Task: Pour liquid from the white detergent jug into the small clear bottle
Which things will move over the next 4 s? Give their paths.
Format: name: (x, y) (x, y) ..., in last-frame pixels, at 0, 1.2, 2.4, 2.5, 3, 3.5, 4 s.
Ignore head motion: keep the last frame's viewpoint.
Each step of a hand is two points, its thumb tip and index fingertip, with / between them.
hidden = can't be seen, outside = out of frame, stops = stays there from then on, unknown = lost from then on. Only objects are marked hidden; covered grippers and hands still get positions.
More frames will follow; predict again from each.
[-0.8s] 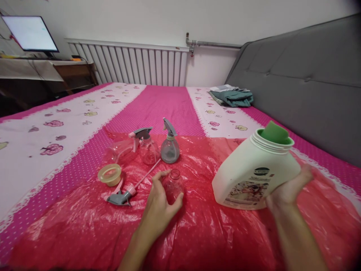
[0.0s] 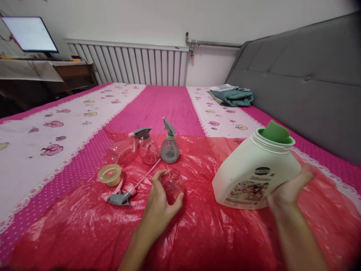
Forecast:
right hand: (314, 165)/(274, 154) (321, 164)/(274, 153) (324, 165)/(273, 152) (324, 165)/(273, 152) (325, 164)/(273, 153) (328, 166)/(273, 153) (324, 166)/(274, 152)

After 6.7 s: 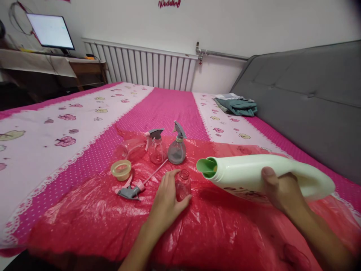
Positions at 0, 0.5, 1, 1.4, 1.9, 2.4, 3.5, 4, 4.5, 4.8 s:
white detergent jug with green spout: (261, 176) (260, 175) (264, 172) (265, 170) (265, 168) (266, 166) (266, 163) (257, 167) (250, 164) (236, 169)
right hand: (258, 166)/(259, 172) (241, 169)/(245, 170) (239, 167)/(243, 162) (238, 165)/(245, 160) (239, 161)/(245, 159) (239, 160)/(243, 160) (237, 158)/(241, 158) (241, 158)/(243, 159) (283, 140)/(250, 142) (274, 155)/(245, 149)

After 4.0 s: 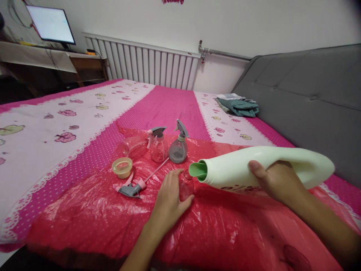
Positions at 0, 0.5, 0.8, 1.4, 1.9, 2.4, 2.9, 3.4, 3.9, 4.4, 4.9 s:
white detergent jug with green spout: (261, 168) (254, 165) (239, 170) (236, 172) stops
right hand: (245, 158)/(246, 160) (289, 141)/(254, 142) (280, 156)/(249, 149) (273, 165)/(249, 155) (278, 167)/(252, 159) stops

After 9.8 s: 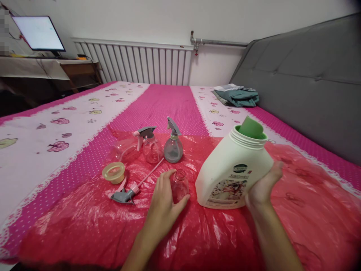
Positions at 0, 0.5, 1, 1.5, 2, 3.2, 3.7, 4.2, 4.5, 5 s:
white detergent jug with green spout: (234, 169) (234, 169) (234, 169) (234, 169) (234, 169) (234, 169) (234, 169) (234, 169) (233, 169) (244, 169)
right hand: (280, 161)/(250, 156) (280, 161)/(249, 155) (282, 161)/(250, 156) (281, 160)/(250, 153) (280, 162)/(250, 155) (281, 160)/(250, 157) (282, 161)/(249, 156) (282, 161)/(248, 154) (281, 159)/(247, 149) (298, 163)/(262, 157)

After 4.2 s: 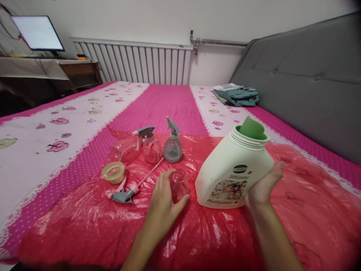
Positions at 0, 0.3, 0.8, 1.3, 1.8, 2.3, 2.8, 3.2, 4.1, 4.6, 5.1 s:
white detergent jug with green spout: (234, 169) (233, 168) (243, 169) (251, 170) (256, 170) (262, 166) (264, 164) (265, 163) (267, 161) stops
right hand: (282, 161)/(248, 154) (281, 159)/(246, 149) (298, 162)/(262, 156) (260, 159)/(253, 164) (240, 165)/(245, 166) (241, 164)/(242, 154) (240, 163)/(241, 153) (239, 162)/(244, 155) (241, 161)/(240, 146) stops

